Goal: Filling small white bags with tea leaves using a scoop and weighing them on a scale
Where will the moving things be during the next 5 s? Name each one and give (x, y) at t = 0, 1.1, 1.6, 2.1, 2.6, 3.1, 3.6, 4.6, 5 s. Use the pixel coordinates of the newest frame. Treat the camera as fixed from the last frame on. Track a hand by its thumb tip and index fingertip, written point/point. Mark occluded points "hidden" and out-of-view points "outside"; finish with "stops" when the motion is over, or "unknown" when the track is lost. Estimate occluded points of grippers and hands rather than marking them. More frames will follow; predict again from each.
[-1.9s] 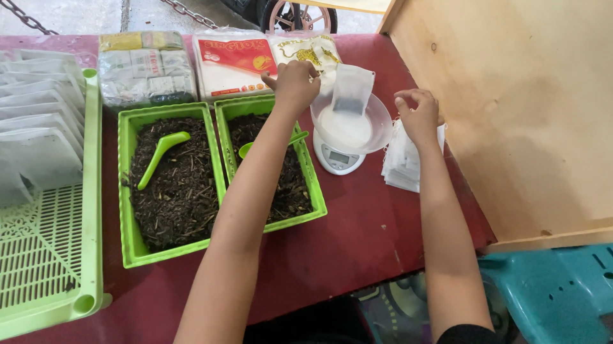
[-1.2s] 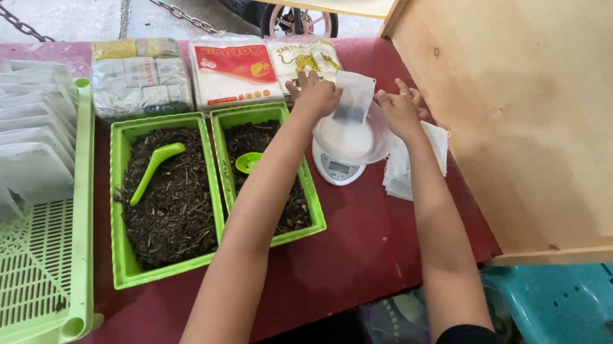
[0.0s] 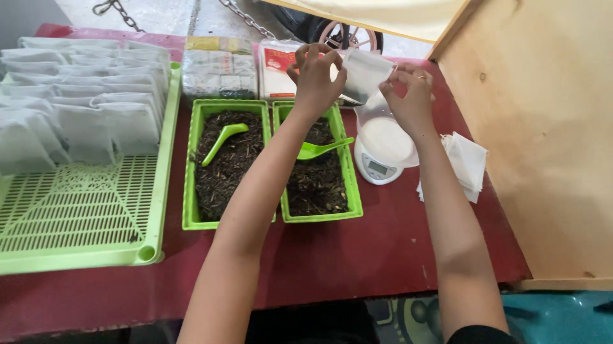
small white tea bag: (364, 76) (93, 119) (89, 142) (102, 140) stops
small white tea bag: hidden hidden hidden hidden hidden hidden (461, 157) (457, 152) (400, 90)
left hand: (341, 71)/(340, 72) (49, 123)/(50, 124) (49, 139)/(39, 134) (78, 113)/(68, 100) (235, 82)/(227, 80) (377, 104)/(368, 98) (453, 144)/(448, 134) (457, 136)/(445, 131) (402, 70)/(400, 83)
right hand: (383, 85)/(386, 86) (109, 119)/(114, 118) (100, 142)/(102, 141) (125, 121)/(122, 120) (271, 81)/(266, 79) (410, 98)/(406, 95) (470, 147)/(469, 142) (469, 134)/(472, 132) (405, 82)/(403, 82)

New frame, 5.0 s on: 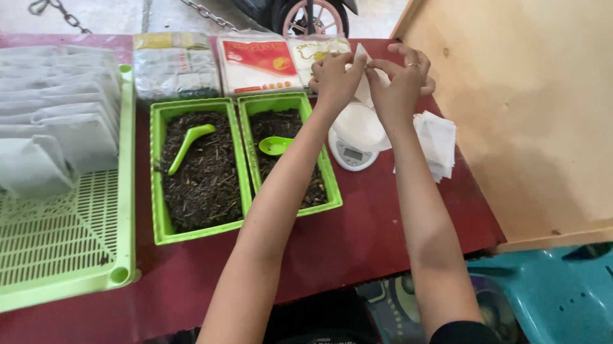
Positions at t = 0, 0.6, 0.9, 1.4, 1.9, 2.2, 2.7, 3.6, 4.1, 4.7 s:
small white tea bag: (362, 75) (243, 77) (246, 113) (261, 141) (265, 140) (263, 131) (260, 139) (257, 135) (246, 127) (254, 121)
left hand: (362, 54)/(362, 67) (239, 72)/(233, 71) (238, 107)/(239, 104) (243, 122)/(238, 108) (257, 129)/(246, 124) (253, 121)/(247, 122) (244, 123)/(243, 131) (274, 135)/(250, 115) (235, 113)/(228, 125) (250, 124)/(236, 129)
right hand: (366, 66)/(364, 66) (257, 77)/(255, 68) (261, 103)/(254, 87) (263, 124)/(274, 117) (259, 119)/(271, 122) (273, 102)/(260, 109) (260, 121)/(253, 112) (270, 108)/(264, 109) (272, 104)/(274, 103) (268, 104)/(272, 95)

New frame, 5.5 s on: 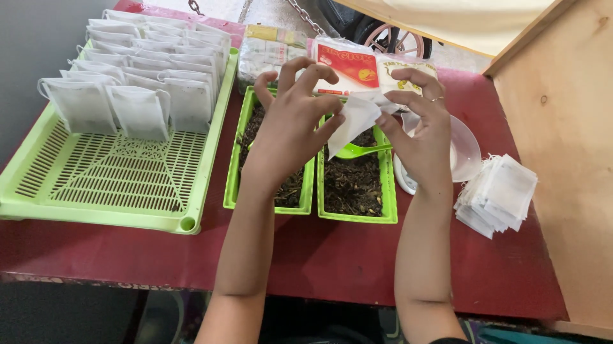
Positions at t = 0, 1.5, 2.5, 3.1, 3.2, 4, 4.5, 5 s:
small white tea bag: (352, 122) (330, 114) (336, 123) (334, 122) (332, 121) (335, 125) stops
green plastic scoop: (362, 150) (360, 149) (348, 148) (383, 109) (382, 108) (368, 140) (378, 130) (382, 125)
left hand: (344, 118)/(334, 122) (303, 131)/(309, 110) (314, 135)/(314, 115) (315, 137)/(313, 113) (311, 134)/(312, 114) (313, 136)/(312, 117) (315, 142)/(314, 118) (314, 143)/(312, 121)
right hand: (376, 110)/(381, 99) (383, 151)/(378, 141) (367, 126)/(373, 137) (381, 107)/(381, 105) (379, 108)/(377, 107) (377, 133)/(377, 130) (393, 120)/(393, 121) (400, 116)/(400, 116)

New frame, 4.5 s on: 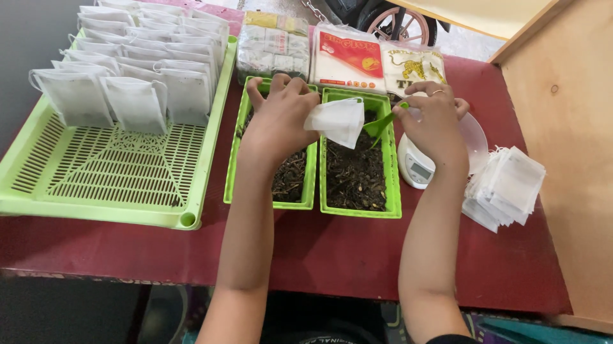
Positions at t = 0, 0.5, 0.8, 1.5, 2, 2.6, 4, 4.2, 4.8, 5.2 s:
small white tea bag: (336, 120) (335, 122) (323, 122) (342, 118) (338, 108) (326, 102) (349, 118) (357, 107) (357, 96) (375, 99)
green plastic scoop: (382, 122) (385, 118) (390, 115) (380, 102) (400, 85) (375, 134) (365, 149) stops
left hand: (317, 135)/(316, 111) (315, 136)/(313, 113) (304, 135)/(293, 124) (337, 148)/(315, 136) (331, 133)/(311, 132) (320, 130)/(302, 117) (348, 121)/(346, 113) (330, 105)/(330, 103) (354, 122)/(349, 104) (340, 119)/(337, 116)
right hand: (397, 112)/(398, 113) (405, 107)/(405, 108) (424, 93)/(424, 99) (424, 95)/(413, 93) (451, 104)/(441, 83) (391, 120)/(393, 123) (366, 115)/(367, 112) (390, 97)/(394, 100) (359, 127)/(362, 113) (368, 118)/(372, 107)

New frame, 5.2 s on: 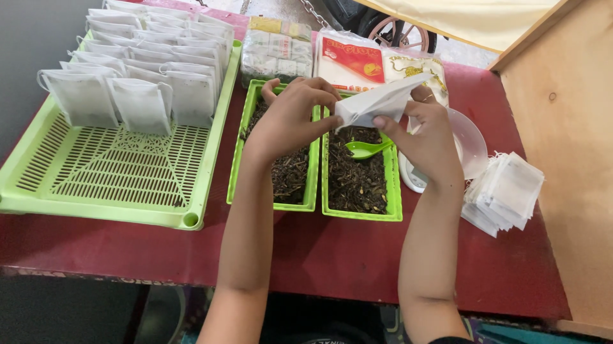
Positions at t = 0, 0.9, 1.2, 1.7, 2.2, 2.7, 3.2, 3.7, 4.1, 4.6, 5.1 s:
small white tea bag: (377, 102) (378, 85) (379, 85) (372, 97) (369, 124) (357, 126) (363, 123) (360, 123) (352, 125) (355, 123) (357, 124)
left hand: (343, 121)/(340, 119) (358, 130)/(355, 111) (359, 129)/(355, 113) (357, 134)/(353, 121) (369, 126)/(359, 102) (351, 112)/(354, 103) (360, 116)/(355, 100) (350, 105)/(352, 99) (342, 106)/(345, 101) (369, 162)/(364, 111) (376, 152)/(365, 111)
right hand: (371, 121)/(375, 110) (367, 121)/(371, 118) (365, 124)/(363, 116) (362, 124)/(381, 133) (369, 116)/(378, 109) (386, 115)/(374, 97) (369, 118)/(381, 109) (374, 118)/(391, 111) (375, 115)/(385, 109) (368, 115)/(376, 109) (373, 111)/(380, 109)

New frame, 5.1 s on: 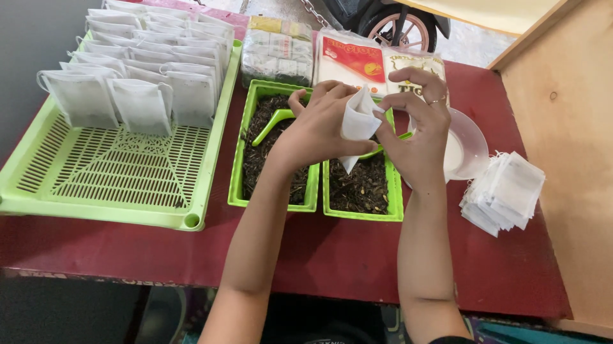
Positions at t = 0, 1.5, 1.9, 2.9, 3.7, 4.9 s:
small white tea bag: (358, 124) (354, 116) (354, 117) (326, 113) (345, 111) (349, 99)
green plastic scoop: (377, 149) (358, 143) (361, 140) (404, 108) (388, 95) (365, 142)
left hand: (378, 152)/(366, 111) (334, 140)/(331, 126) (333, 138)/(330, 125) (291, 126)/(296, 128) (345, 142)/(323, 129) (341, 125)/(326, 115)
right hand: (374, 111)/(381, 110) (381, 126)/(383, 122) (384, 120)/(384, 116) (448, 91)/(444, 84) (429, 106)/(419, 93) (375, 124)/(376, 107)

